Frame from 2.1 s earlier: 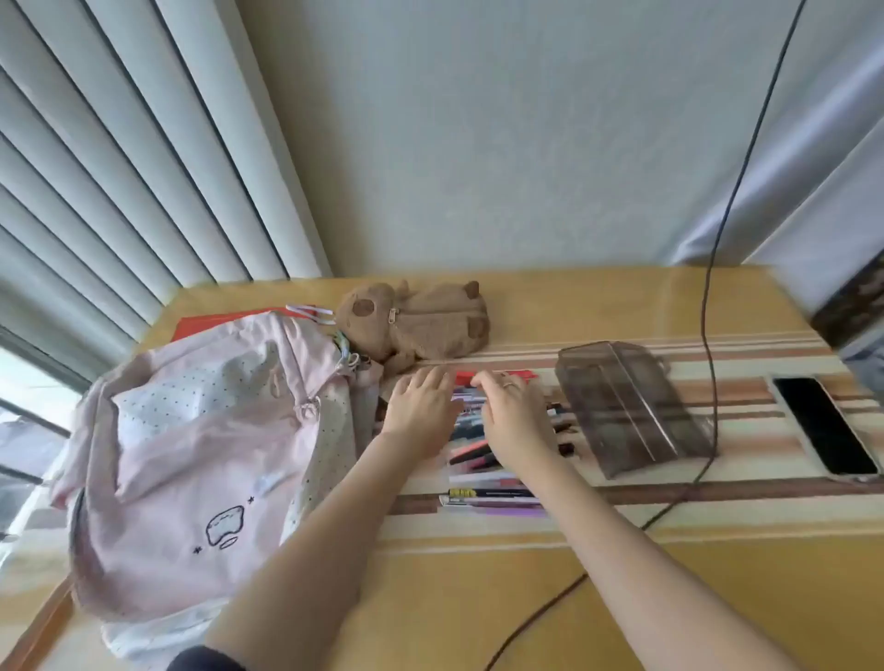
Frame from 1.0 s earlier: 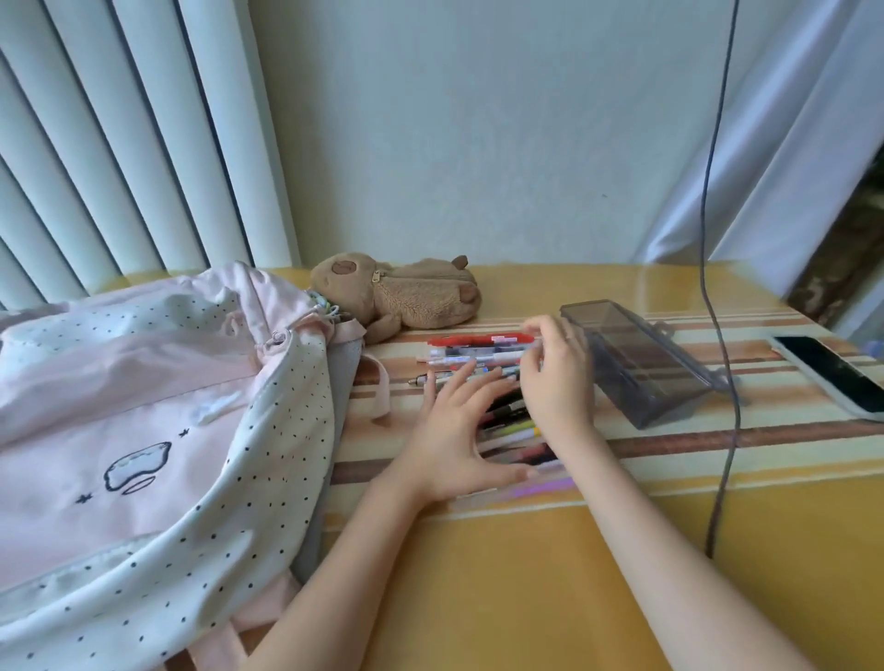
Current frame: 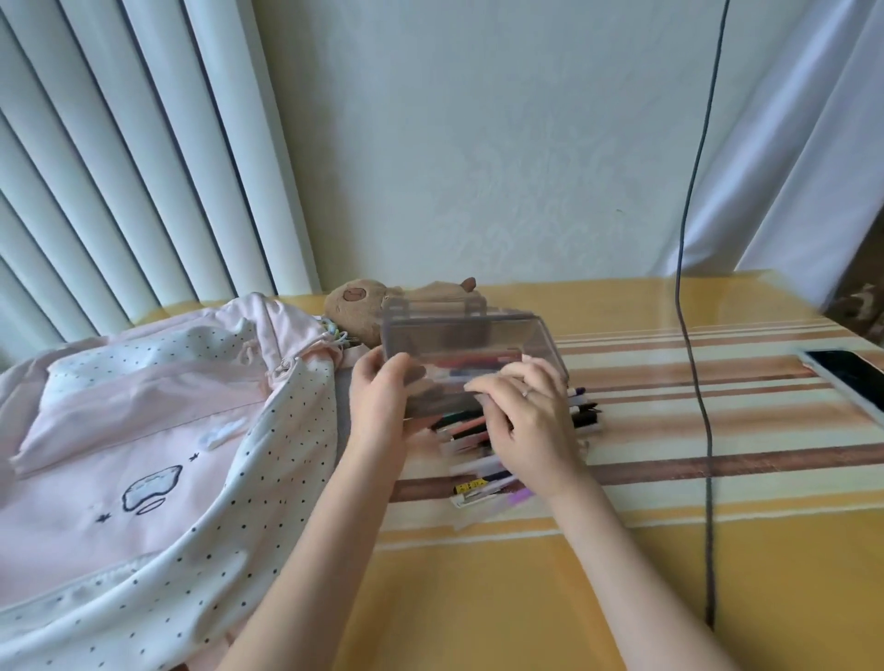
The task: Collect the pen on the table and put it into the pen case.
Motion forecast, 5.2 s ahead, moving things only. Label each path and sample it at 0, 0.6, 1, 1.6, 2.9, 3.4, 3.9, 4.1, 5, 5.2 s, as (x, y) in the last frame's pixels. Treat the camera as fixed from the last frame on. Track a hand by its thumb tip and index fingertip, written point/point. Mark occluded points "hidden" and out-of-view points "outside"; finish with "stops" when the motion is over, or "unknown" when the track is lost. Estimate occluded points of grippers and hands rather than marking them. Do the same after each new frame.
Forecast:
translucent gray plastic pen case: (467, 360) (398, 356) (383, 348) (378, 338) (451, 388) (412, 351) (374, 357) (373, 358) (407, 356) (433, 369)
bunch of black, white and pale pens: (483, 432) (490, 425) (493, 419) (497, 342) (442, 370) (413, 368) (390, 371) (391, 372) (418, 378) (437, 389)
bunch of red, white and lime-green pens: (477, 365) (477, 365) (477, 365) (477, 365) (477, 365) (477, 365) (489, 380) (487, 386) (519, 301) (507, 305)
left hand: (410, 358)/(400, 344) (364, 373)/(336, 359) (362, 373)/(323, 357) (342, 352)/(315, 342) (379, 359)/(399, 366) (352, 363)/(344, 359) (334, 372)/(290, 371) (335, 372)/(297, 371) (360, 365)/(348, 360) (382, 363)/(374, 356)
right hand: (489, 386)/(475, 378) (474, 447)/(470, 393) (452, 429)/(466, 416) (486, 353)/(494, 349) (431, 394)/(434, 369) (546, 320)/(527, 293) (487, 400)/(482, 358) (469, 397)/(483, 374) (514, 259)/(517, 276) (502, 273)/(501, 284)

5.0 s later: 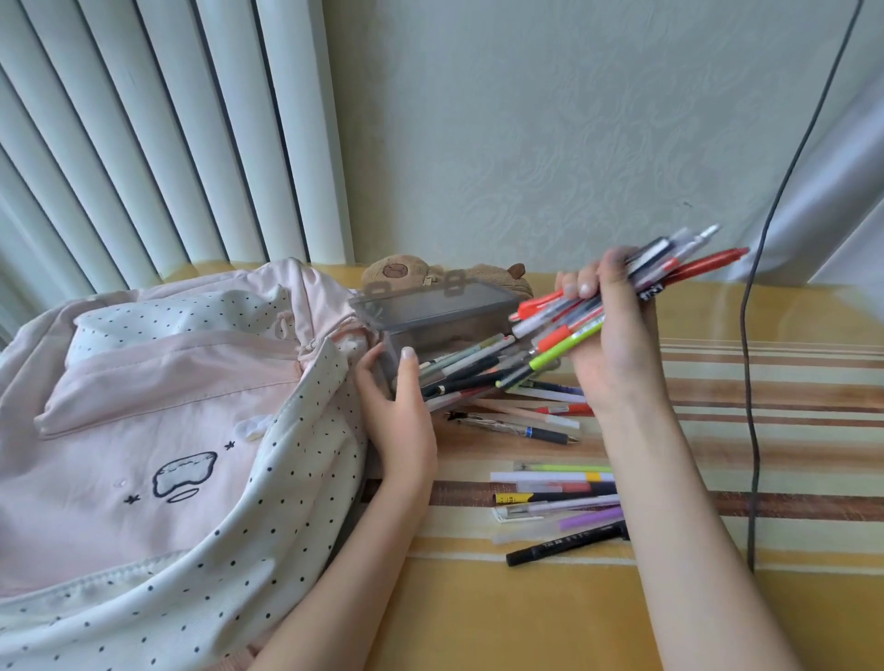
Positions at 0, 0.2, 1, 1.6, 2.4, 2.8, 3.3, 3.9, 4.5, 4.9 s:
translucent gray plastic pen case: (453, 346) (480, 363) (475, 368) (409, 341) (442, 350) (472, 362) (470, 368) (479, 379) (485, 401) (487, 401)
bunch of black, white and pale pens: (467, 372) (487, 387) hidden hidden hidden hidden hidden hidden hidden hidden
bunch of red, white and lime-green pens: (608, 302) (584, 304) (476, 377) (423, 351) (447, 363) (470, 382) (451, 389) (469, 412) (492, 440) (493, 437)
small bunch of white, blue and orange pens: (525, 416) (525, 416) (525, 416) (515, 417) (615, 319) (567, 276) (453, 373) (488, 418) (511, 456) (510, 453)
left hand: (404, 351)/(390, 343) (428, 352)/(419, 342) (431, 351)/(412, 357) (371, 350)/(332, 347) (394, 351)/(372, 345) (416, 354)/(405, 354) (407, 337)/(429, 346) (414, 370)/(400, 364) (416, 389)/(407, 382) (420, 392)/(410, 381)
right hand: (606, 251)/(606, 272) (588, 265)/(583, 279) (478, 342)/(467, 315) (499, 437)/(498, 392) (586, 257)/(603, 306) (541, 229)/(562, 272) (457, 384)/(440, 350) (575, 542)/(537, 455) (562, 500)/(539, 484) (549, 501)/(526, 482)

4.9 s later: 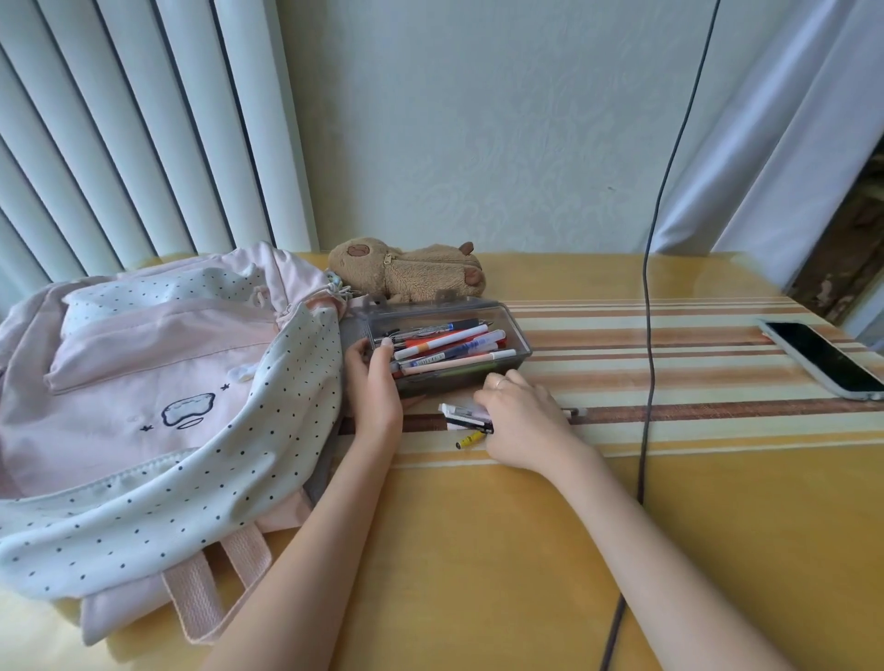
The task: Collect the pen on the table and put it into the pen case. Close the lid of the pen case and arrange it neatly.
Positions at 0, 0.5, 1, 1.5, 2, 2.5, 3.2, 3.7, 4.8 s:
translucent gray plastic pen case: (442, 349) (495, 373) (492, 371) (489, 371) (490, 369) (494, 367) stops
small bunch of white, blue and orange pens: (449, 350) (492, 361) hidden hidden hidden hidden hidden hidden hidden
bunch of purple, yellow and black pens: (497, 422) (568, 276) (472, 355) (482, 363) (505, 360) (505, 360) hidden hidden hidden
left hand: (385, 343)/(376, 338) (440, 338)/(440, 341) (428, 324)/(449, 339) (439, 349)/(404, 313) (462, 353)/(471, 365) (486, 355)/(485, 345) (457, 355)/(453, 361) (471, 392)/(457, 360) (472, 400)/(451, 339)
right hand: (494, 421)/(476, 410) (528, 293)/(545, 265) (469, 368)/(453, 345) (481, 339)/(468, 330) (538, 337)/(543, 312) (533, 337)/(559, 313) (554, 332)/(551, 331) (534, 384)/(542, 340) (522, 386)/(529, 343)

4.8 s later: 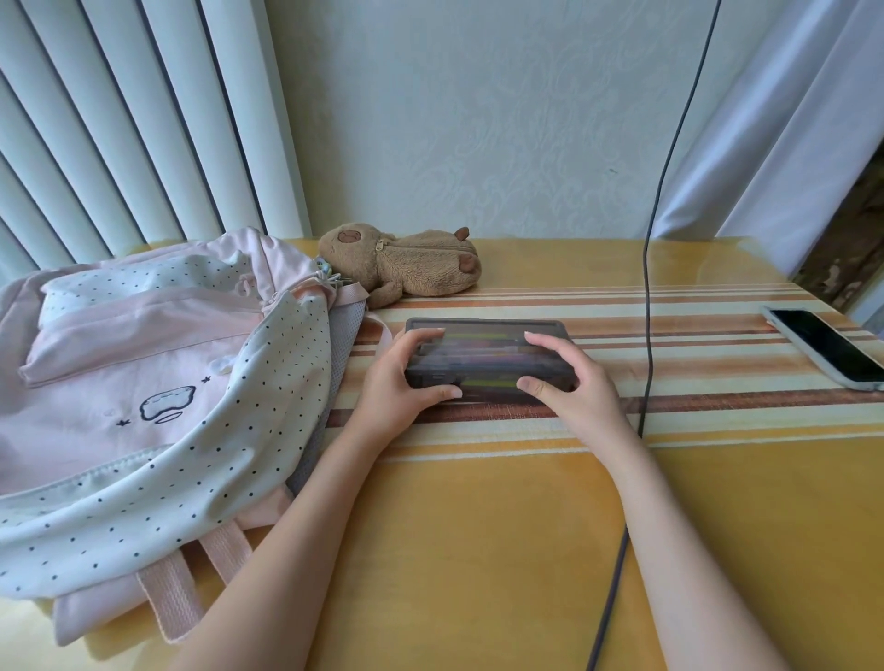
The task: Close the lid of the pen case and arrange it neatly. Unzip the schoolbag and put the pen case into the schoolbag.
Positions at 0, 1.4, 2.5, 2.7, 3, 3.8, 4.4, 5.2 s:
translucent gray plastic pen case: (489, 361) (510, 374) stops
pink and white polka-dot schoolbag: hidden (188, 387) (228, 405) (232, 405) (218, 410) (224, 398) (218, 407) (239, 408)
left hand: (463, 392)/(443, 329) (261, 447)/(245, 441) (307, 460)/(294, 466) (296, 349)/(314, 377) (347, 342)/(346, 355) (360, 357)/(356, 386) (161, 490)/(84, 542) (7, 350)/outside
right hand: (514, 377)/(523, 333) (362, 351)/(310, 357) (334, 318)/(331, 318) (340, 314)/(344, 322) (318, 397)/(347, 426) (366, 331)/(366, 357) (357, 320)/(358, 318) (97, 423)/(80, 374)

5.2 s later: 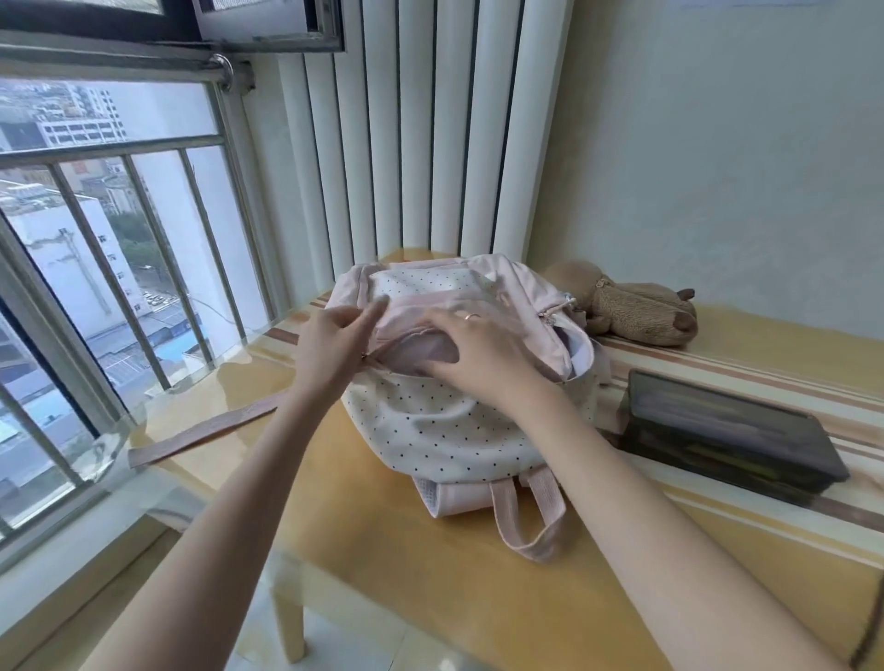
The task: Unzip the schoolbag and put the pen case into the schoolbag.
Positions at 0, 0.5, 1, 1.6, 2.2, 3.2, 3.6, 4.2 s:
translucent gray plastic pen case: (729, 436) (729, 436) (729, 436) (729, 436) (729, 436) (634, 362) (496, 328) (481, 329)
pink and white polka-dot schoolbag: (463, 385) (460, 378) (463, 382) (462, 378) (456, 385) (492, 425) (487, 416) (489, 425)
left hand: (385, 297)/(359, 346) (342, 273)/(337, 292) (364, 268)/(340, 305) (438, 283)/(424, 293) (485, 328)/(480, 284) (542, 215)/(503, 227) (512, 202)/(508, 211) (502, 250)/(488, 243)
right hand: (417, 358)/(412, 323) (471, 306)/(483, 336) (482, 271)/(482, 276) (477, 283)/(475, 204) (584, 328)/(588, 290) (588, 358)/(597, 256) (441, 295)/(497, 289) (471, 363)/(478, 297)

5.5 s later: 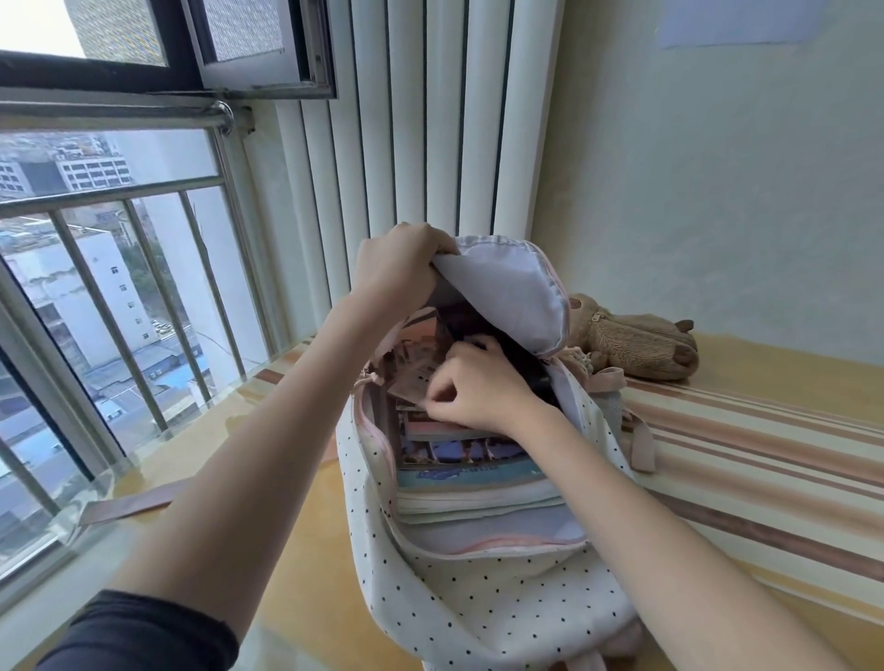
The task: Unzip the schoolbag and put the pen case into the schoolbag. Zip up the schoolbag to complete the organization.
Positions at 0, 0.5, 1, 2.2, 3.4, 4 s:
translucent gray plastic pen case: (490, 353) (480, 347) (483, 369) hidden hidden hidden
left hand: (416, 256)/(457, 246) (459, 278)/(469, 263) (444, 306)/(464, 299) (348, 433)/(344, 435) (342, 409)/(352, 397) (542, 444)/(480, 469)
right hand: (418, 400)/(435, 411) (466, 367)/(480, 326) (536, 343)/(508, 335) (355, 438)/(353, 432) (562, 459)/(554, 447) (597, 404)/(579, 456)

